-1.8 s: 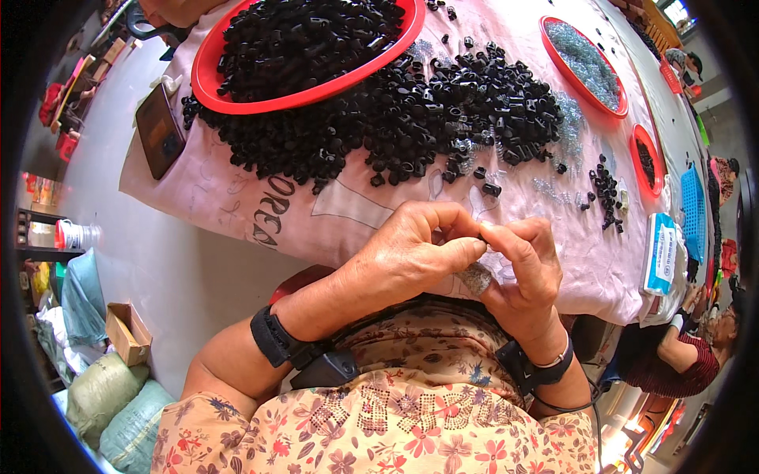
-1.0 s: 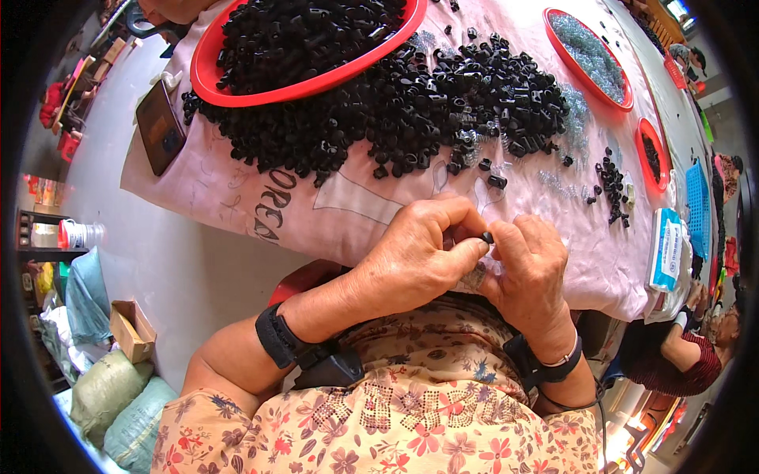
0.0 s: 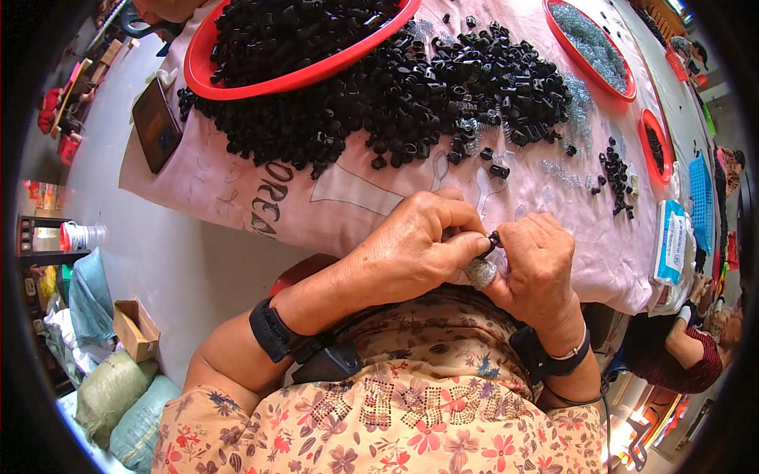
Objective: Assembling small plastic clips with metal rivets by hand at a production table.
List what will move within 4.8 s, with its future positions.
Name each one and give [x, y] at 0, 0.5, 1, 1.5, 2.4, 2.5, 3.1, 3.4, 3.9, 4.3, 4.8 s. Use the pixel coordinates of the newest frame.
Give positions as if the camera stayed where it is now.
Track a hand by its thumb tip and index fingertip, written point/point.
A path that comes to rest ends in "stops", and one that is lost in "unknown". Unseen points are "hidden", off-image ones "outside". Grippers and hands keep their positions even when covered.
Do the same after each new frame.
black plastic clip half: [499, 172] [499, 172] [499, 172] [499, 172] [499, 172] [499, 172] [497, 171] [502, 210] [489, 216] [488, 219] [487, 222]
left hand: [482, 247]/[477, 251] [490, 235]/[484, 252] [493, 240]/[487, 257] [485, 236]/[483, 241] [453, 149]/[457, 152] [457, 165]/[461, 168] [466, 192]/[467, 192] [478, 195]/[480, 193] [481, 220]/[485, 213] [483, 227]/[491, 214] [487, 229]/[490, 224]
right hand: [481, 256]/[507, 252] [478, 253]/[508, 252] [480, 257]/[514, 256] [475, 260]/[505, 247] [502, 236]/[511, 232] [501, 235]/[510, 230] [503, 191]/[508, 170] [509, 230]/[512, 203] [501, 237]/[505, 208] [502, 243]/[500, 217] [522, 196]/[522, 160]

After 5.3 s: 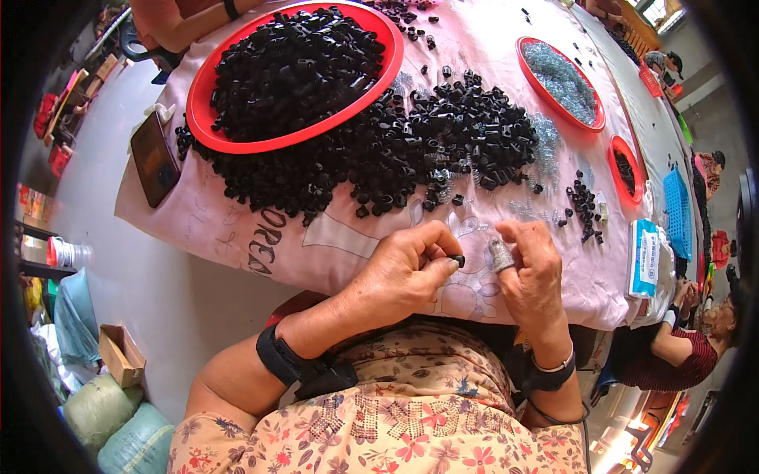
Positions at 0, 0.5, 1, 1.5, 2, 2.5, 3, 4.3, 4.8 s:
black plastic clip half: [457, 260] [456, 256] [461, 258] [459, 259] [456, 252] [456, 251] [462, 282] [459, 279] [457, 275]
black plastic clip half: [458, 199] [458, 199] [458, 199] [458, 199] [458, 199] [458, 199] [458, 199] [457, 204] [493, 245]
left hand: [457, 267]/[460, 262] [457, 261]/[461, 255] [460, 263]/[462, 258] [460, 264]/[460, 260] [458, 257]/[461, 253] [460, 256]/[463, 253] [460, 288]/[465, 284] [457, 283]/[465, 277] [458, 281]/[458, 276]
right hand: [502, 253]/[500, 231] [493, 247]/[490, 234] [474, 257]/[478, 249] [469, 262]/[470, 251] [478, 267]/[471, 244] [475, 268]/[470, 246] [477, 249]/[473, 221] [473, 216]/[468, 201] [509, 260]/[507, 240]

